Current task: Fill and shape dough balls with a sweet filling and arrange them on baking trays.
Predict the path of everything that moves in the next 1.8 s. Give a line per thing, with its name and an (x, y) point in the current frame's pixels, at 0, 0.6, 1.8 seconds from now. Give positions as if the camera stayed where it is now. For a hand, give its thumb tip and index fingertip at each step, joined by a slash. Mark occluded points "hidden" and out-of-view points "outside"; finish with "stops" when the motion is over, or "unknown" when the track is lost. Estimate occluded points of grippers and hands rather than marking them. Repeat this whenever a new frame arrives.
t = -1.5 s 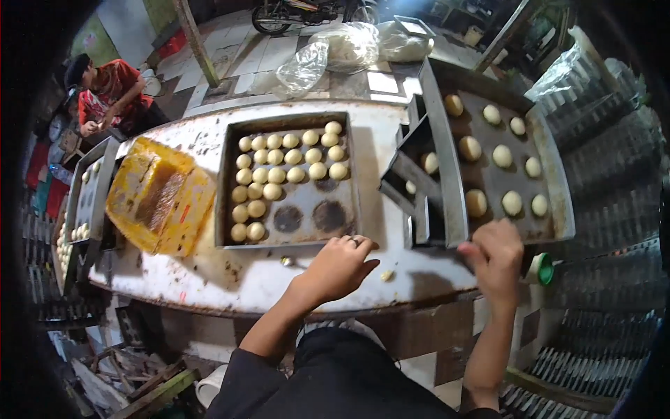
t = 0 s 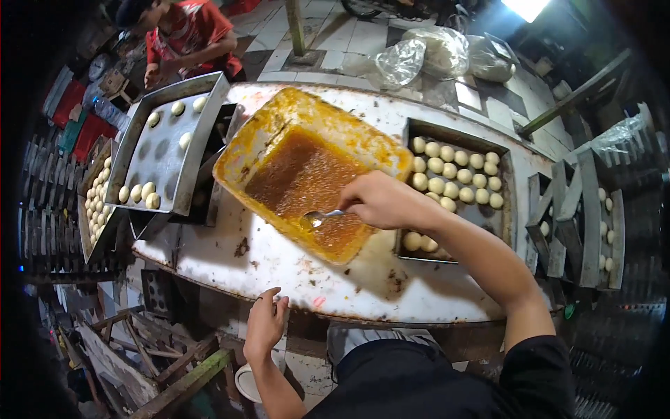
metal spoon: (326, 216) (621, 264) (603, 237)
left hand: (286, 298)/(278, 289) (418, 321)/(405, 308) (350, 323)/(335, 311)
right hand: (358, 210)/(347, 207) (617, 268)/(617, 260) (586, 242)/(584, 229)

